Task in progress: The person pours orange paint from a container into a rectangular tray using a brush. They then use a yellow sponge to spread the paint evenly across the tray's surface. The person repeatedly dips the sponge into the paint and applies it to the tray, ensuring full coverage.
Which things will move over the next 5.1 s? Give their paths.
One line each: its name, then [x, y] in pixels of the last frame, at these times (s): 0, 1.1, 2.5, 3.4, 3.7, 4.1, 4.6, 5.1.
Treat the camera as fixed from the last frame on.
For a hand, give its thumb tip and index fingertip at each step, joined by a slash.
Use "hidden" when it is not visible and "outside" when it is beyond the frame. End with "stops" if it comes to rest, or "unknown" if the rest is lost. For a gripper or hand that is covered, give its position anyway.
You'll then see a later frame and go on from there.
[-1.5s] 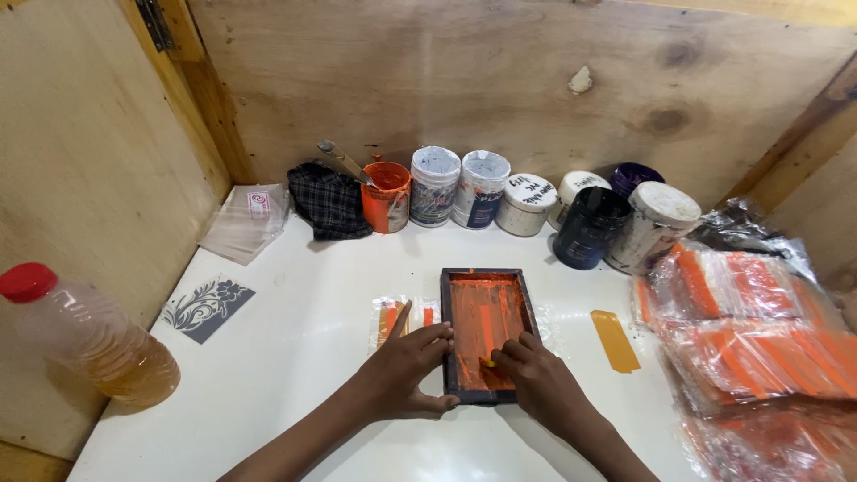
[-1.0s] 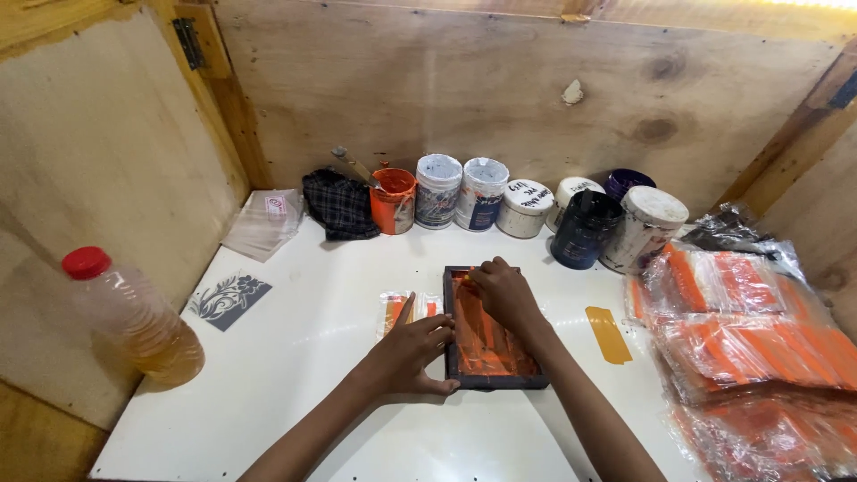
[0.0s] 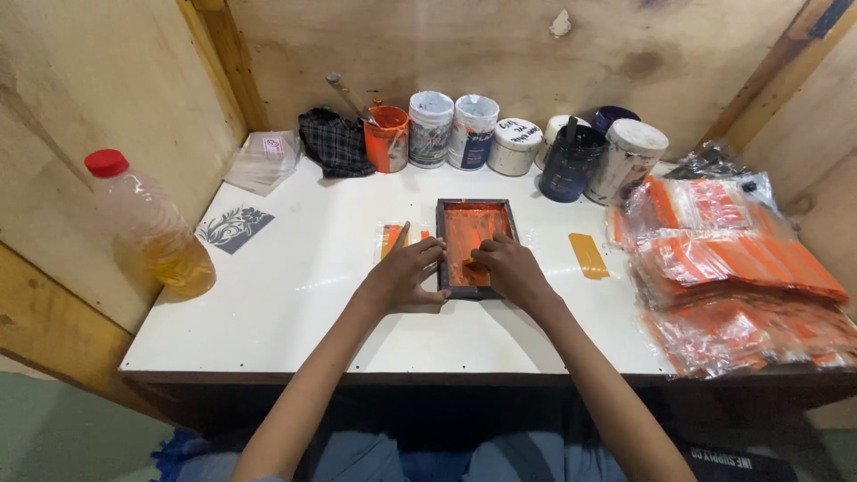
yellow squeegee sponge: [471, 261] [485, 231] [504, 235] [507, 238] [509, 239] [509, 238] [511, 238] [531, 223]
black rectangular screen frame with orange paint: [478, 248] [478, 248] [478, 248] [478, 248] [478, 248] [487, 247] [491, 249] [522, 227]
left hand: [451, 299]/[444, 264] [452, 307]/[449, 263] [383, 222]/[382, 230] [380, 247]/[376, 249] [379, 245]/[374, 248] [378, 245]/[376, 246] [379, 248]/[377, 251] [372, 242]/[366, 249]
right hand: [486, 262]/[471, 260] [491, 234]/[485, 228] [522, 236]/[506, 223] [514, 248]/[505, 232] [516, 250]/[506, 234] [518, 249]/[509, 232] [524, 252]/[511, 230] [541, 239]/[531, 215]

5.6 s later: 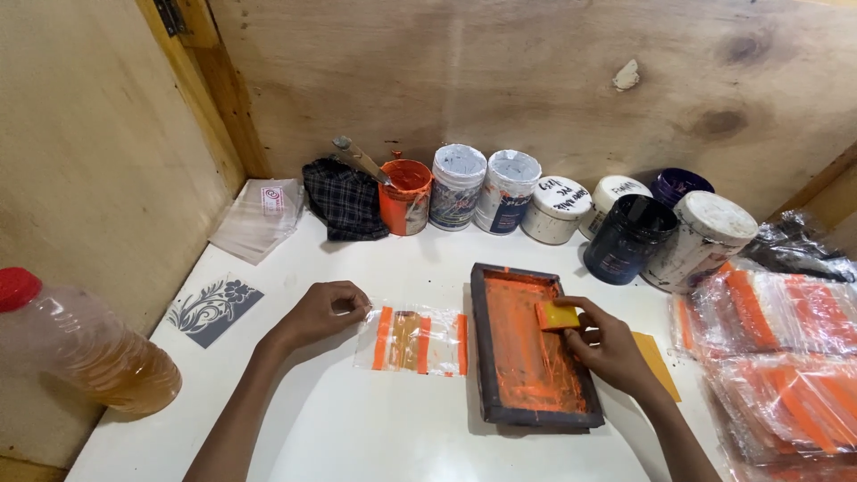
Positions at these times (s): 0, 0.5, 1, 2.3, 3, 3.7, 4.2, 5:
yellow squeegee sponge: [557, 316] [553, 325] [553, 325] [533, 297] [529, 347] [540, 319] [521, 294] [529, 301]
left hand: [369, 315]/[360, 321] [370, 311]/[362, 322] [458, 383]/[460, 343] [481, 437]/[482, 376] stops
right hand: [572, 334]/[556, 303] [568, 343]/[554, 312] [553, 340]/[547, 317] [547, 304]/[538, 290] [542, 365]/[537, 351] [556, 319]/[544, 291] [532, 296]/[517, 284] [544, 314]/[524, 292]

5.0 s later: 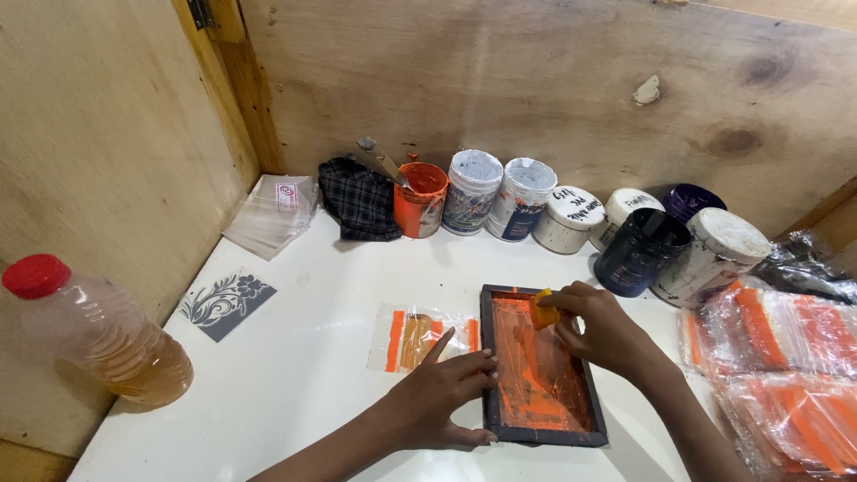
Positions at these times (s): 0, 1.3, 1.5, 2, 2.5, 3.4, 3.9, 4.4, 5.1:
yellow squeegee sponge: [542, 309] [531, 307] [526, 313] [530, 370] [550, 390] [560, 323] stops
left hand: [490, 444]/[497, 384] [493, 443]/[498, 383] [493, 443]/[498, 382] [493, 445]/[496, 384] [492, 444]/[496, 385] [384, 306]/[386, 307] [352, 276]/[355, 271] [319, 269]/[312, 259] [392, 301]/[395, 296]
right hand: [557, 323]/[537, 300] [543, 317]/[526, 305] [546, 327]/[525, 312] [548, 383]/[534, 368] [574, 398]/[549, 393] [595, 326]/[572, 300] [595, 315]/[569, 297] [583, 329]/[560, 307] [572, 340]/[572, 308]

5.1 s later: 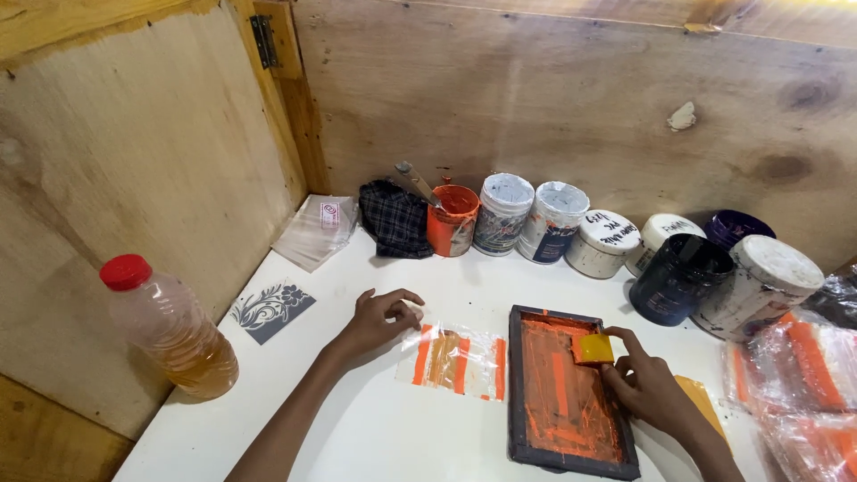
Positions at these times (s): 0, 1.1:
left hand: [419, 317]/[422, 312] [405, 338]/[415, 308]

